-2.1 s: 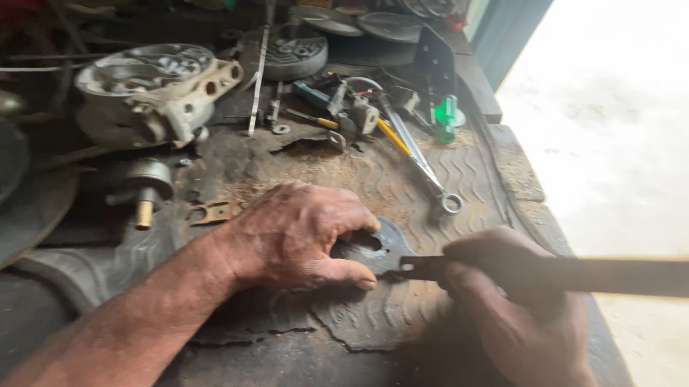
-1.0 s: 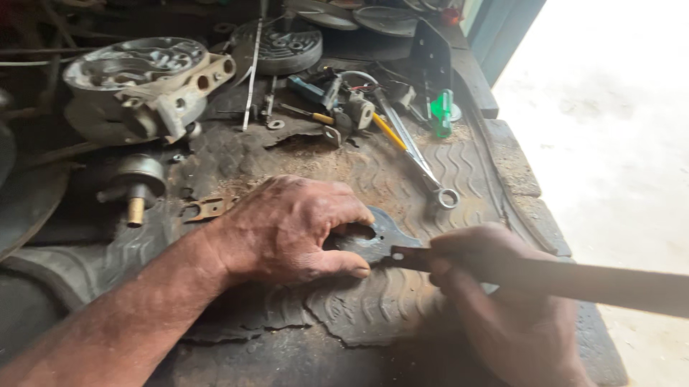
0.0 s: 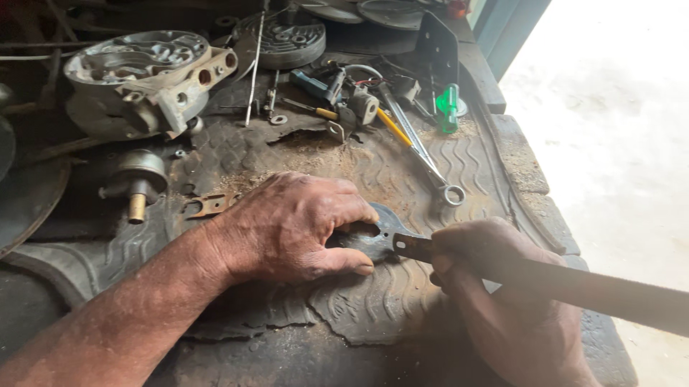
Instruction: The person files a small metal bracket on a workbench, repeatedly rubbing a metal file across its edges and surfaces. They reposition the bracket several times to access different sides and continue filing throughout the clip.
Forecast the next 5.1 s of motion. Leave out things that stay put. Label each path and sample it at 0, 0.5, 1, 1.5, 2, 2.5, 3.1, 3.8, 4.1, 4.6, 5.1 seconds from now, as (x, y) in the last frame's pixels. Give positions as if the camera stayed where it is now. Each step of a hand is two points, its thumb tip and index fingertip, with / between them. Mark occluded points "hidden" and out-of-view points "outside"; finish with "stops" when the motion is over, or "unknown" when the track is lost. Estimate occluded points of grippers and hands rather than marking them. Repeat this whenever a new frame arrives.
small flat grey metal bracket: (374, 233) (381, 233) (381, 231) (380, 232) (385, 220) (392, 215) (393, 219) (393, 218) (390, 218) (395, 219) (390, 216)
long flat metal file blade: (553, 281) (559, 280) (556, 280) (550, 286) (556, 286) (573, 264) (587, 262) (578, 253) (571, 237) (599, 235) (583, 265)
left hand: (367, 269)/(370, 224) (373, 271)/(371, 228) (367, 269)/(368, 227) (372, 268)/(372, 224) (383, 243)/(368, 224) (383, 214)/(378, 222) (387, 218)/(380, 219) (387, 226)/(381, 224) (385, 228)/(379, 225) (385, 223)/(384, 213) (390, 220)/(385, 213)
right hand: (447, 257)/(445, 237) (447, 261)/(443, 242) (447, 259)/(446, 238) (448, 266)/(440, 248) (451, 259)/(453, 241) (480, 236)/(477, 223) (473, 234)/(464, 223) (472, 224)/(462, 208) (478, 226)/(467, 214) (491, 219)/(481, 202) (469, 230)/(453, 220)

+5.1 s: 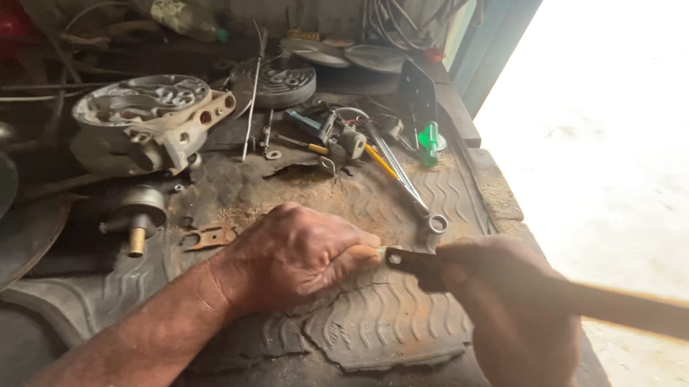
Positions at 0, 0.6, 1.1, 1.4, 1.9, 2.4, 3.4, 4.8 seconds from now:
small flat grey metal bracket: (380, 252) (380, 259) (380, 253) (358, 215) (337, 199) (326, 200) (321, 203) (344, 237)
long flat metal file blade: (551, 295) (557, 272) (556, 285) (556, 256) (497, 134) (458, 187) (468, 161) (500, 170)
left hand: (380, 256)/(376, 248) (386, 283)/(379, 245) (378, 266)/(362, 248) (352, 219)/(351, 223) (338, 203)/(329, 203) (334, 200)/(311, 214) (337, 207)/(325, 202) (342, 250)/(357, 199)
right hand: (451, 264)/(437, 255) (455, 248)/(451, 237) (436, 258)/(426, 245) (443, 240)/(432, 229) (408, 156)/(399, 150) (353, 178)/(353, 171) (368, 175)/(365, 178) (402, 171)/(399, 174)

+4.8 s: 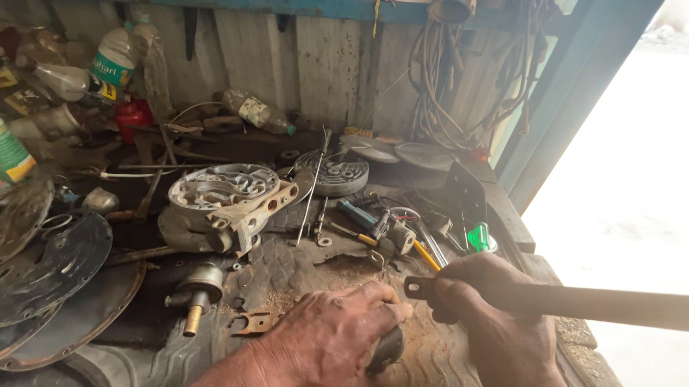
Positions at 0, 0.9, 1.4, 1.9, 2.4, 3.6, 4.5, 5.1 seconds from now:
small flat grey metal bracket: (385, 347) (378, 368) (368, 359) (356, 360) (366, 355) (347, 349) (356, 363) (358, 358)
long flat metal file blade: (558, 301) (544, 304) (521, 312) (500, 299) (492, 302) (487, 381) outside outside
left hand: (383, 364)/(401, 306) outside/(396, 317) outside/(363, 321) outside/(358, 317) outside/(344, 329) (330, 373)/(363, 295) (337, 337)/(371, 292) (325, 334)/(361, 297)
right hand: (450, 285)/(446, 286) (434, 288)/(434, 283) (424, 308)/(420, 309) (403, 342)/(401, 337) (412, 337)/(385, 317) (390, 359)/(373, 347) (360, 365)/(345, 345) (375, 376)/(353, 355)

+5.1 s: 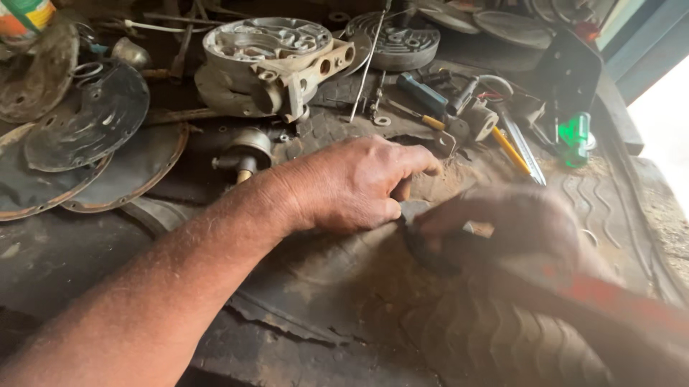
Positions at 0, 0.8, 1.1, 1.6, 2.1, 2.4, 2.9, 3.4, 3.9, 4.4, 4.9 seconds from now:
small flat grey metal bracket: (419, 228) (430, 232) (417, 232) (432, 222) (442, 203) (445, 198) (443, 197) (430, 196) (440, 195) (432, 193) (428, 195)
long flat metal file blade: (565, 290) (574, 253) (640, 204) (628, 203) (652, 189) (657, 167) (664, 174) (655, 150) (645, 137) (665, 134) (662, 137)
left hand: (385, 201)/(426, 168) (401, 205)/(402, 177) (408, 194)/(397, 179) (450, 259)/(396, 204) (438, 213)/(409, 219) (445, 206)/(449, 194) (430, 206)/(436, 199) (423, 202)/(431, 192) (412, 194)/(436, 181) (423, 200)/(399, 201) (421, 199)/(415, 196)
right hand: (439, 244)/(415, 223) (448, 214)/(450, 204) (455, 228)/(451, 219) (500, 175)/(509, 160) (502, 186)/(503, 176) (515, 190)/(505, 176) (511, 169)/(502, 162) (508, 185)/(503, 181) (484, 191)/(485, 186) (493, 174)/(481, 163) (493, 167)/(491, 159)

